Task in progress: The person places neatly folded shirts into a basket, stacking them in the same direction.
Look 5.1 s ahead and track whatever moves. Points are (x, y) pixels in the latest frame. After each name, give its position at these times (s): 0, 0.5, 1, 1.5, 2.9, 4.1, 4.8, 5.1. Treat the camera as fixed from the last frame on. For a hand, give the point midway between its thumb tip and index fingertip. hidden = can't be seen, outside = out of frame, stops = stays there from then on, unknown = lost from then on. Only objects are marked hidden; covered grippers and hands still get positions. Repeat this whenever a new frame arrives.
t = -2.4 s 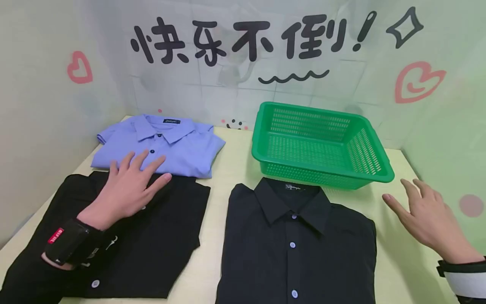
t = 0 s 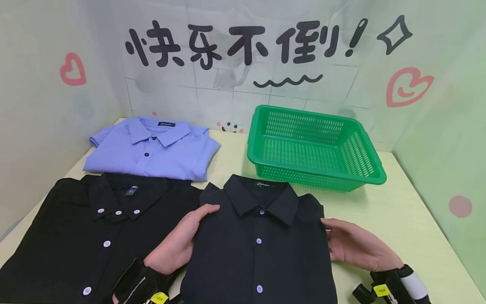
black folded shirt with bluish buttons: (260, 249) (255, 248) (253, 245) (259, 237) (293, 161) (313, 140) (311, 147) (313, 149)
left hand: (220, 206) (223, 210) (216, 205) (215, 198) (253, 126) (273, 116) (273, 127) (283, 121)
right hand: (313, 219) (290, 220) (291, 222) (304, 216) (330, 145) (346, 127) (344, 139) (343, 134)

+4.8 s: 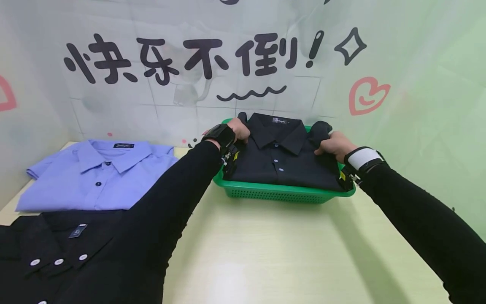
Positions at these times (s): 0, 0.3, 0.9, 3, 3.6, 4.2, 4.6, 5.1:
black folded shirt with white collar buttons: (53, 283) (53, 283) (53, 283) (52, 294) (76, 295) (130, 286) (153, 283) (166, 281)
left hand: (243, 138) (250, 133) (237, 114) (0, 245) (30, 245) (85, 239) (110, 242) (126, 237)
right hand: (312, 149) (311, 143) (299, 129) (205, 225) (198, 238) (212, 236) (220, 232) (219, 229)

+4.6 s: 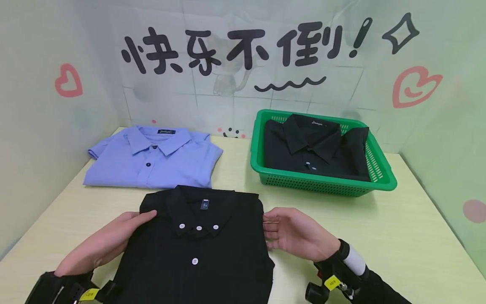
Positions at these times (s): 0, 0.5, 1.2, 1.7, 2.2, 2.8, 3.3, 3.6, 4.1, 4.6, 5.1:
black folded shirt with white collar buttons: (196, 257) (207, 257) (218, 259) (220, 259) (220, 255) (221, 254) (220, 253) (224, 252) (242, 242) (258, 232) (275, 210)
left hand: (160, 217) (173, 214) (189, 224) (190, 221) (187, 219) (186, 216) (184, 214) (188, 212) (203, 199) (215, 191) (230, 175)
right hand: (260, 215) (257, 213) (251, 217) (253, 217) (256, 214) (259, 211) (261, 210) (267, 210) (285, 204) (304, 201) (320, 182)

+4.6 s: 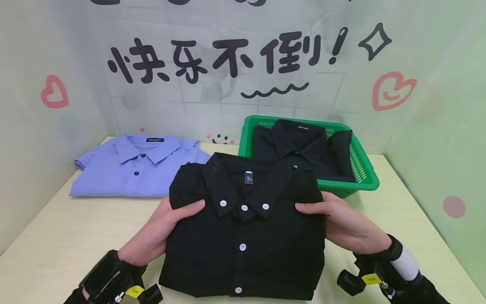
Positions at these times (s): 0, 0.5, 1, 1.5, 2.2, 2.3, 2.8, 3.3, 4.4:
black folded shirt with white collar buttons: (244, 235) (259, 212) (279, 181) (298, 158) (304, 141) (303, 143) (301, 154) stops
left hand: (201, 195) (215, 179) (244, 153) (257, 132) (264, 116) (262, 119) (260, 126) (263, 125) (247, 134)
right hand: (289, 202) (303, 183) (313, 159) (329, 134) (333, 123) (332, 126) (334, 140) (335, 132) (292, 140)

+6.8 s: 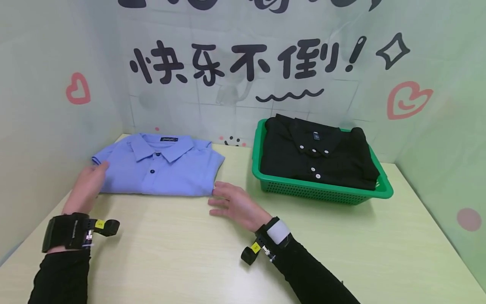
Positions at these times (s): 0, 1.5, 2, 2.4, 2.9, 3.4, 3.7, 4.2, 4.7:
light blue folded shirt: (157, 168) (183, 214) (186, 215) (196, 221) (196, 220) (196, 221) (196, 221) (191, 223) (182, 225)
right hand: (213, 186) (249, 220) (245, 209) (234, 205) (238, 207) (240, 209) (239, 208) (235, 207) (227, 210)

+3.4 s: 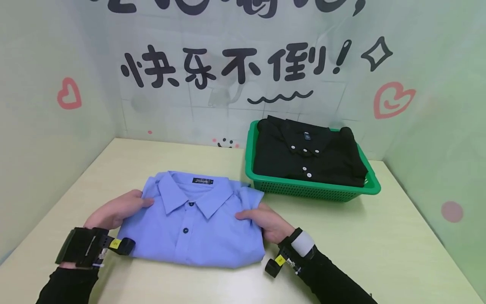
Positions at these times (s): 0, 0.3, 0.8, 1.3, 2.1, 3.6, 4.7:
light blue folded shirt: (191, 223) (191, 223) (186, 226) (177, 228) (178, 214) (226, 184) (302, 136)
left hand: (151, 199) (150, 199) (149, 195) (141, 187) (137, 171) (173, 154) (250, 113)
right hand: (234, 209) (234, 209) (229, 208) (222, 211) (230, 201) (281, 165) (342, 123)

